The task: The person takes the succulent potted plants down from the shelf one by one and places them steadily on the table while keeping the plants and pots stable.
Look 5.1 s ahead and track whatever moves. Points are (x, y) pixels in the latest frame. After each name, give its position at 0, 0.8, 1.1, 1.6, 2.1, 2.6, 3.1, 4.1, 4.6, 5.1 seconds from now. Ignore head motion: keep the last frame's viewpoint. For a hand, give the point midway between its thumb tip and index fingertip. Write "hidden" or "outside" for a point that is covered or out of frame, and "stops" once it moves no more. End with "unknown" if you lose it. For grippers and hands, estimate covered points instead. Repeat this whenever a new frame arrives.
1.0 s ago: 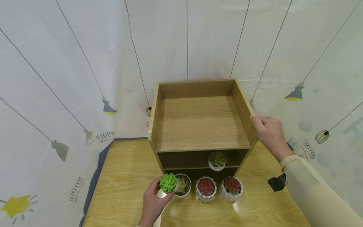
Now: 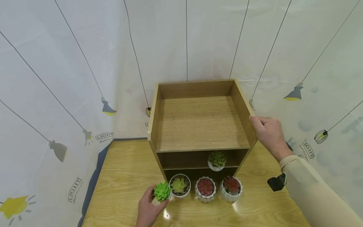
bright green succulent in small white pot: (162, 192) (163, 199) (164, 201) (167, 202) stops
left hand: (166, 188) (166, 196) (167, 198) (169, 199) (171, 201) (171, 201) (170, 200) (164, 186) (162, 175) (158, 161)

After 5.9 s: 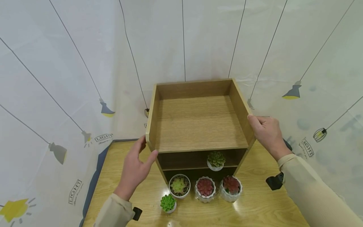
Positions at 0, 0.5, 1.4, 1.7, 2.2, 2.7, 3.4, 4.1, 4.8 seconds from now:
left hand: (155, 140) (155, 128) (156, 115) (154, 115) stops
right hand: (251, 124) (252, 124) (251, 124) (252, 124) (251, 124) (252, 139) (240, 156) (228, 161) (220, 163)

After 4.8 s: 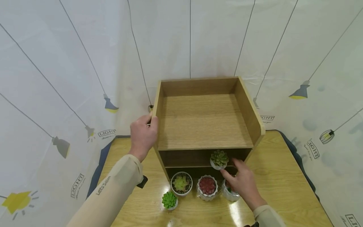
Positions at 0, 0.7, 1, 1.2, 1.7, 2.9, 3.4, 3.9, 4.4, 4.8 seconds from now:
olive green succulent in small white pot: (219, 159) (219, 159) (219, 159) (219, 159) (220, 159) (223, 172) (224, 181) (223, 188) (221, 196) (221, 200)
right hand: (224, 162) (219, 158) (219, 158) (218, 157) (219, 159) (221, 171) (222, 178) (222, 185) (220, 193) (220, 196)

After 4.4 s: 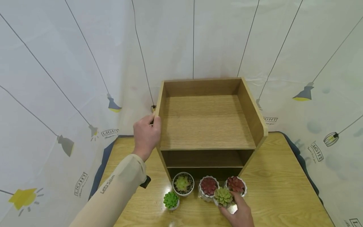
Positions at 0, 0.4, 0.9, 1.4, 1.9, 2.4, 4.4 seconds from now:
olive green succulent in small white pot: (223, 197) (223, 201) (222, 204) stops
right hand: (222, 194) (222, 197) (223, 201) (221, 202) (222, 202) (222, 203) (239, 204)

